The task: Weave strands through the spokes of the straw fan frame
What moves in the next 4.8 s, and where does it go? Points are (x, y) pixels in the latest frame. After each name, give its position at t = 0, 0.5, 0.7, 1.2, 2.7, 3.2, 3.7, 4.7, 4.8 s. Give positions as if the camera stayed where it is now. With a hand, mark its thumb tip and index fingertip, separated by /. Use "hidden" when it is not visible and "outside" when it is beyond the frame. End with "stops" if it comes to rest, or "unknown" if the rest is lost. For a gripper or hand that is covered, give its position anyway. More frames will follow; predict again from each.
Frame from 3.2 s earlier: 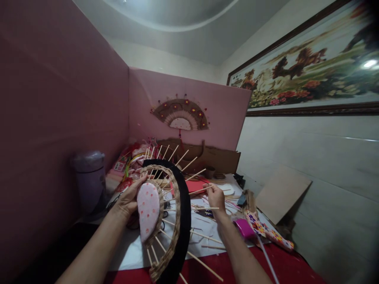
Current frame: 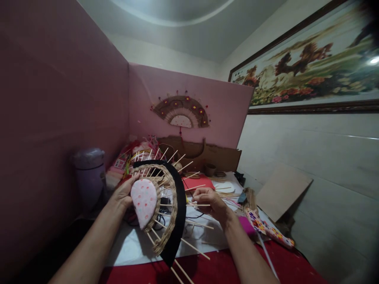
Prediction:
straw fan frame with spokes: hidden (157, 201) (156, 200) (157, 196) hidden (156, 186) (157, 186) (159, 169) (157, 169)
black weaving cord: (193, 197) (197, 187) (194, 189) (197, 190) (195, 190) (191, 191) (191, 188) (194, 184) (194, 184)
right hand: (195, 198)/(197, 199) (198, 188)/(201, 191) (196, 190)/(199, 192) (199, 189)/(200, 194) (195, 191)/(196, 194) (192, 193)/(189, 193) (192, 186)/(191, 197) (195, 184)/(193, 188) (194, 184)/(193, 186)

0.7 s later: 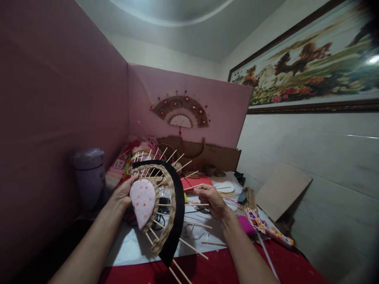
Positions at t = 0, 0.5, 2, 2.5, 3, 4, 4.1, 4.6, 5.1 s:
straw fan frame with spokes: (156, 200) (157, 196) hidden (155, 187) (157, 186) (159, 169) (157, 169) (150, 167) (149, 164)
right hand: (195, 190)/(199, 192) (198, 189)/(200, 193) (195, 190)/(195, 194) (192, 193)/(189, 193) (192, 186)/(190, 197) (195, 183)/(192, 188) (193, 184)/(192, 186) (195, 186)/(193, 189) (191, 193)/(188, 196)

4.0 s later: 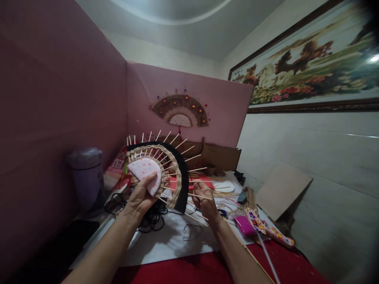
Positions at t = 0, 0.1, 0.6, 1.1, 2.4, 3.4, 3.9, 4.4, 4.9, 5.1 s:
straw fan frame with spokes: (158, 169) (156, 169) (148, 167) (148, 163) (150, 153) (147, 136) (159, 147) (157, 162) (150, 162) (152, 162)
black weaving cord: (193, 184) (193, 184) (193, 186) (188, 190) (190, 186) (189, 184) (194, 180) (193, 194) (182, 195) (183, 194)
left hand: (158, 175)/(161, 170) (157, 175)/(160, 169) (151, 174)/(154, 169) (153, 173)/(153, 170) (154, 161)/(159, 158) (152, 146)/(152, 142) (162, 154)/(163, 152) (160, 168)/(161, 168) (155, 168)/(157, 167) (156, 168)/(158, 167)
right hand: (194, 183)/(192, 188) (193, 184)/(192, 186) (194, 186)/(192, 189) (190, 193)/(187, 196) (190, 190)/(188, 191) (192, 188)/(189, 191) (197, 178)/(195, 181) (193, 181)/(193, 186) (183, 199)/(181, 199) (184, 197)/(184, 202)

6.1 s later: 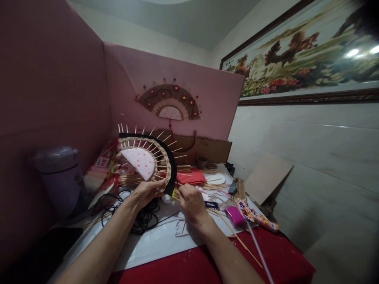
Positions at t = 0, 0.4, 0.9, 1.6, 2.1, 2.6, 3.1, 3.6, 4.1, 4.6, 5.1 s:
straw fan frame with spokes: (147, 159) (147, 158) (142, 154) (136, 152) (138, 152) (142, 151) (142, 151) (147, 151) (147, 154) (150, 153) (150, 156)
black weaving cord: (178, 190) (179, 190) (180, 182) (176, 189) (177, 187) (181, 182) (181, 185) (178, 191) (180, 190) (181, 189) (182, 186)
left hand: (166, 182)/(167, 175) (167, 180)/(168, 172) (164, 178)/(166, 168) (162, 176)/(162, 164) (163, 176)/(166, 168) (166, 178)/(169, 172) (167, 177)/(170, 174) (169, 179)/(172, 177) (169, 183)/(174, 183) (170, 185)/(175, 185) (168, 183)/(174, 181)
right hand: (178, 192)/(179, 196) (179, 191)/(180, 194) (183, 188)/(180, 186) (179, 190)/(177, 193) (178, 186)/(179, 190) (182, 181)/(183, 182) (186, 189)/(183, 191) (182, 188)/(180, 191) (184, 189)/(180, 191) (184, 187)/(182, 190) (185, 184)/(184, 187)

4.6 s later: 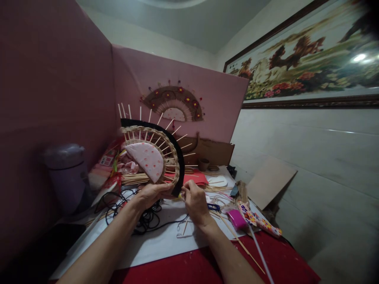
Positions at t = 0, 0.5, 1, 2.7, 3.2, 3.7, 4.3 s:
straw fan frame with spokes: (154, 153) (153, 156) hidden (147, 159) (156, 161) (155, 159) (150, 158)
right hand: (186, 188)/(184, 191) (187, 185)/(186, 188) (189, 186)/(186, 189) (181, 193)/(180, 198) unknown

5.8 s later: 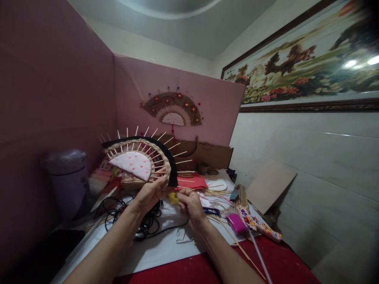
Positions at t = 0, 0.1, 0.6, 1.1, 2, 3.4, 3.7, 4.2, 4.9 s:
straw fan frame with spokes: (141, 159) (141, 159) (140, 158) (141, 156) (139, 156) (153, 156) stops
black weaving cord: (177, 195) (176, 195) (178, 194) (181, 190) (192, 184) (193, 191) stops
left hand: (168, 178)/(169, 166) (168, 178)/(169, 166) (167, 178)/(169, 166) (168, 178)/(169, 167) (166, 177)/(168, 167) (175, 186)/(181, 180) (175, 186)/(180, 180) (174, 186)/(182, 184) (175, 187)/(181, 184)
right hand: (177, 193)/(180, 198) (176, 193)/(179, 198) (177, 193)/(176, 201) (182, 189)/(181, 194) (193, 183)/(192, 188) (194, 178)/(193, 182) stops

